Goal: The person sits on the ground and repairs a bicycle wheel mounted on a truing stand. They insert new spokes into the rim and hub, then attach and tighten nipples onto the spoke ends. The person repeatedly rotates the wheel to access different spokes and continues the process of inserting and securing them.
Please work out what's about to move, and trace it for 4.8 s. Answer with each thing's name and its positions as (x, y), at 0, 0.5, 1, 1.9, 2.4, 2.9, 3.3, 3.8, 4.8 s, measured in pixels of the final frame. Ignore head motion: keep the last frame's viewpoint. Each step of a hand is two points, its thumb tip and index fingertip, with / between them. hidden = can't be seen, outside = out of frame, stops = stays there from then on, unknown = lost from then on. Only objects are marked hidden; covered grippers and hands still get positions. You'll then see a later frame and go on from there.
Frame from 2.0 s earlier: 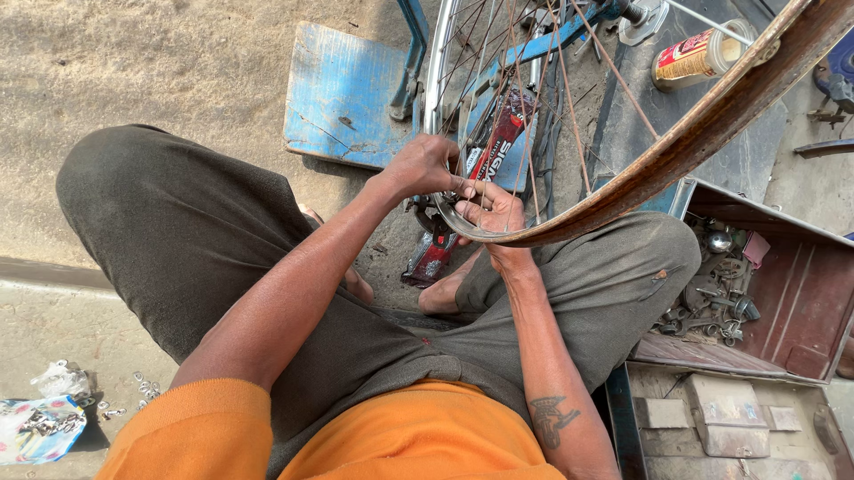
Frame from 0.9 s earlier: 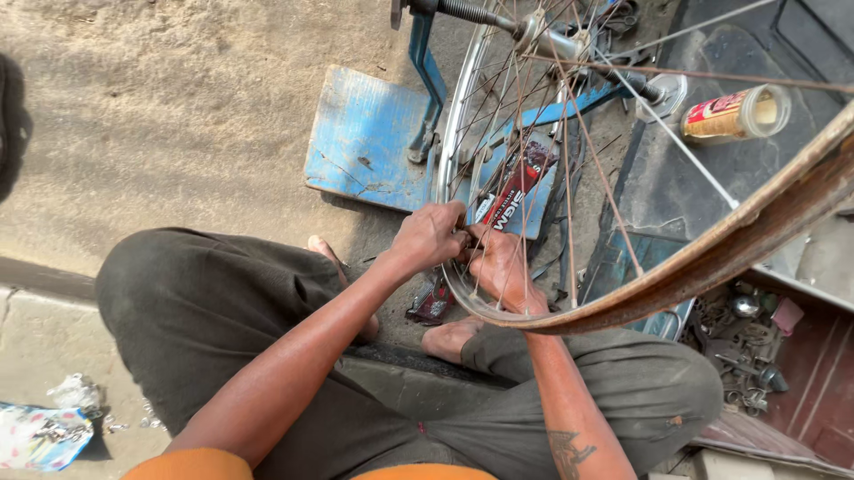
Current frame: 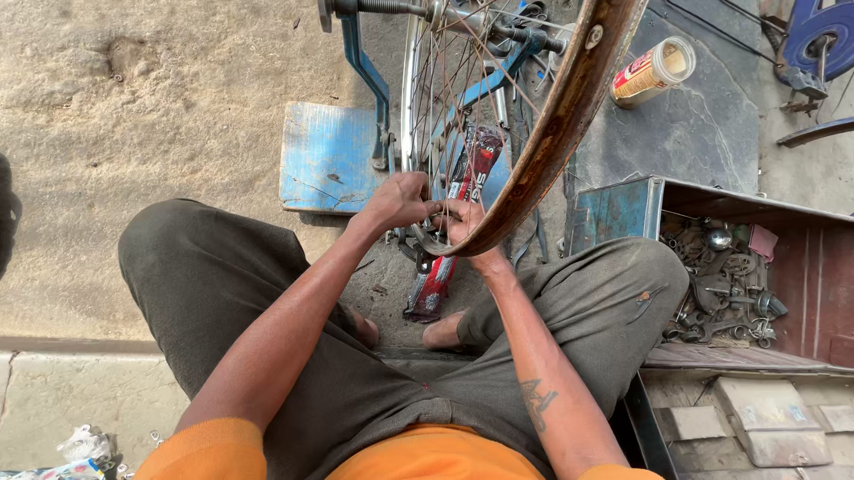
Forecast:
rusty spoked bicycle wheel: (514, 100) (509, 98) (516, 112) (508, 99) (523, 109) (527, 109) (510, 111) (536, 115) (495, 105)
ring-shaped metal spoke wrench: (442, 220) (437, 215) (435, 218) (600, 224) (550, 270) (516, 302) hidden hidden hidden
left hand: (438, 208)/(420, 200) (434, 205)/(417, 201) (427, 193)/(420, 192) (401, 166)/(389, 176) (401, 198)/(402, 232) (401, 200)/(403, 231) (401, 202)/(403, 231) (401, 203)/(404, 231) (403, 227)/(392, 233)
right hand: (436, 221)/(426, 209) (438, 213)/(433, 203) (436, 220)/(432, 210) (622, 163)/(581, 155) (513, 246)/(518, 240) (472, 283)/(492, 258) (529, 226)/(533, 215) (455, 312)/(451, 295) (608, 166)/(603, 145)

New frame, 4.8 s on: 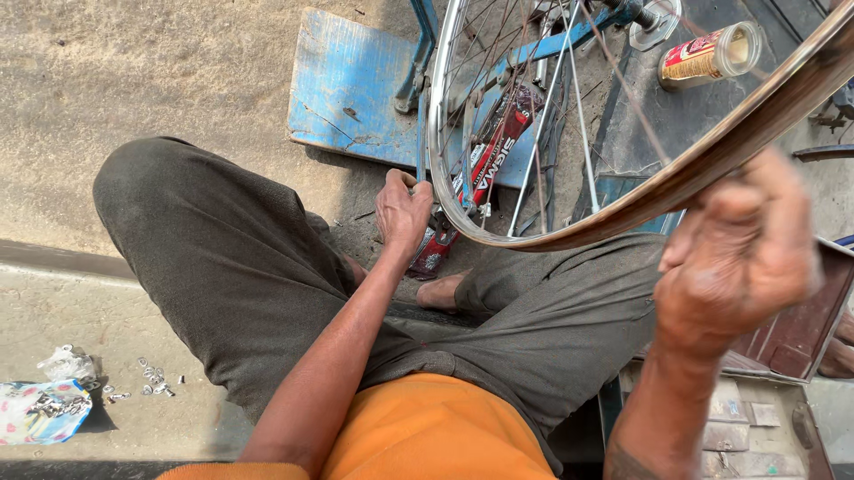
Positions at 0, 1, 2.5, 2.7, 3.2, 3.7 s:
left hand: (421, 181)/(406, 184) (411, 154)/(413, 186) (411, 149)/(414, 179) (411, 148)/(411, 176) (417, 162)/(415, 201) (426, 176)/(411, 198)
right hand: (717, 204)/(701, 167) (467, 280)/(469, 269) (469, 247)/(479, 221) (475, 248)/(486, 222) (478, 262)/(491, 231) (478, 251)/(485, 227)

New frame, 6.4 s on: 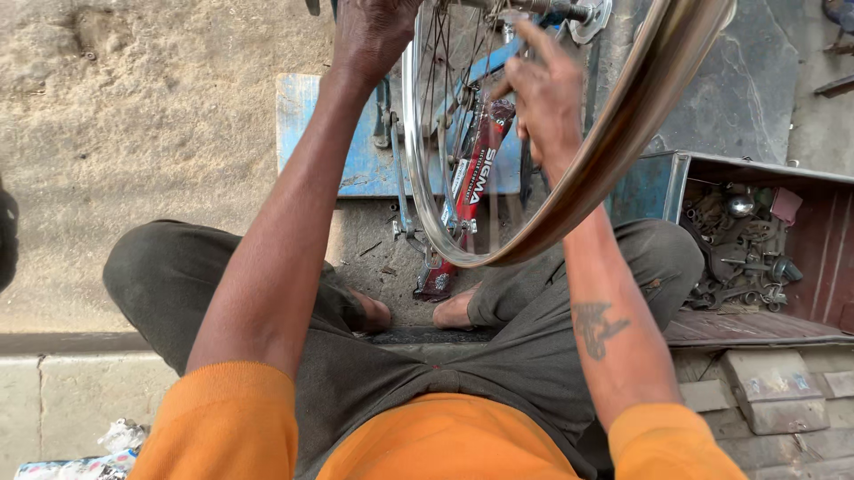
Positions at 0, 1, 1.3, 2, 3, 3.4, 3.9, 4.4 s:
rusty spoked bicycle wheel: (540, 100) (528, 115) (524, 106) (535, 76) (555, 44) stops
right hand: (514, 70)/(517, 35) (544, 220)/(547, 186) (515, 235)/(519, 214) (634, 180)/(599, 154) outside (665, 117)/(650, 62) (694, 61)/(683, 7) (695, 51)/(680, 7)

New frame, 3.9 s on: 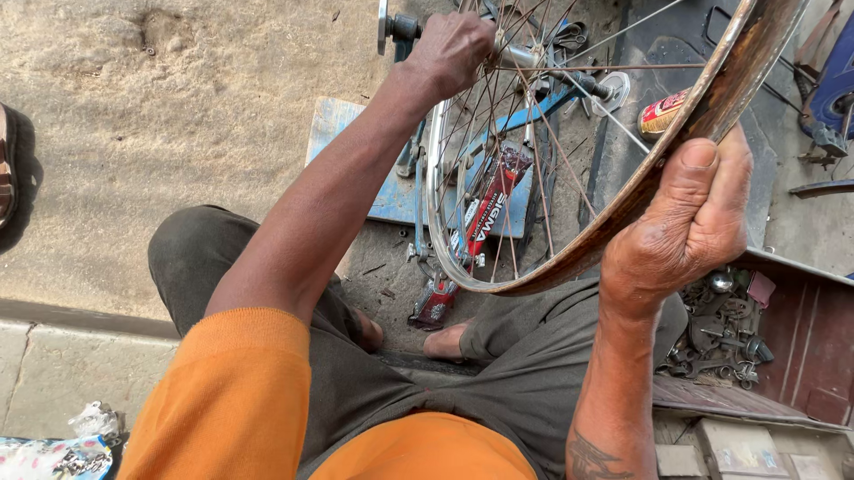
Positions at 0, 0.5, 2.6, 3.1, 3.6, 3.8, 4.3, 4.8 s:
rusty spoked bicycle wheel: (580, 120) (579, 117) (559, 160) (571, 163) (574, 177) (571, 174) (571, 165) (567, 149)
right hand: (704, 150)/(697, 110) (705, 143)/(694, 110) (612, 256)/(606, 230) (464, 342)/(460, 332) (459, 337)/(459, 324) (460, 338)/(460, 325) (462, 335)/(462, 320) (468, 327)/(470, 313)

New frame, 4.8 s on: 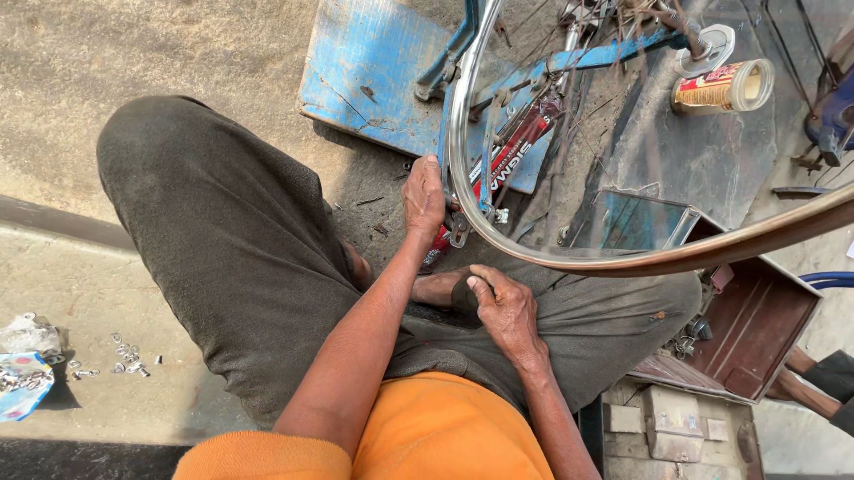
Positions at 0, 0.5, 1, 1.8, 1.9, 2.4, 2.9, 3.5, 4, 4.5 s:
rusty spoked bicycle wheel: (627, 107) (626, 102) (631, 101) (630, 89) (628, 91) (627, 95) (633, 91) (627, 113) (624, 107) (625, 118)
left hand: (430, 156)/(435, 163) (442, 165)/(437, 154) (447, 171)/(438, 152) (453, 171)/(438, 150) (454, 172)/(439, 151) (452, 173)/(436, 148) (446, 170)/(435, 150) (492, 95)/(472, 58) (515, 139)/(490, 106) (519, 129)/(505, 118)
right hand: (473, 280)/(475, 266) (493, 266)/(502, 247) (498, 252)/(518, 220) (494, 240)/(501, 218) (493, 240)/(500, 218) (487, 236)/(494, 214) (480, 227)/(487, 206) (575, 278)/(573, 253) (551, 231)/(552, 207) (548, 227)/(557, 203)

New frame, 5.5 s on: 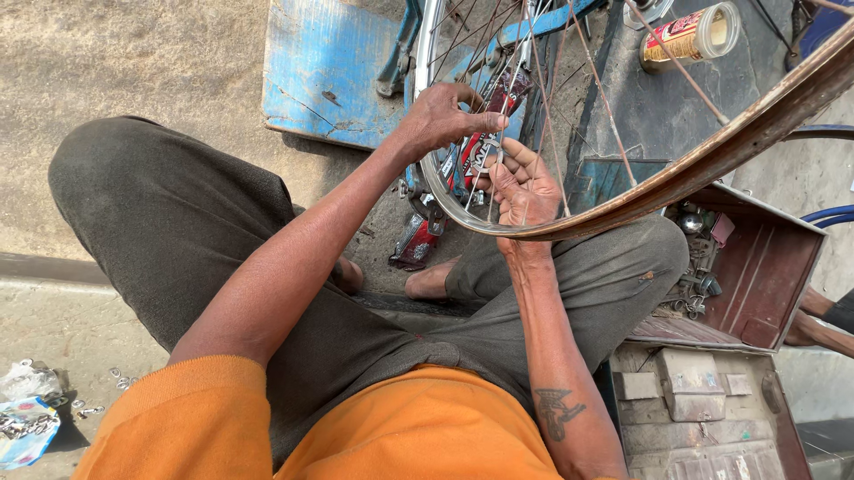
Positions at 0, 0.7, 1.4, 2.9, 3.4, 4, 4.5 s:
ring-shaped metal spoke wrench: (488, 156) (472, 188) (499, 156) (491, 158) stops
left hand: (502, 126)/(478, 113) (500, 135)/(475, 106) (492, 121)/(466, 146) (486, 140)/(485, 145) (491, 142)/(483, 152) (495, 139)/(486, 151) (502, 137)/(493, 146)
right hand: (498, 165)/(505, 142) (481, 195)/(486, 174) (510, 170)/(516, 140) (505, 164)/(504, 141) (513, 155)/(515, 140) (514, 154)/(511, 145) (517, 153)/(514, 152)

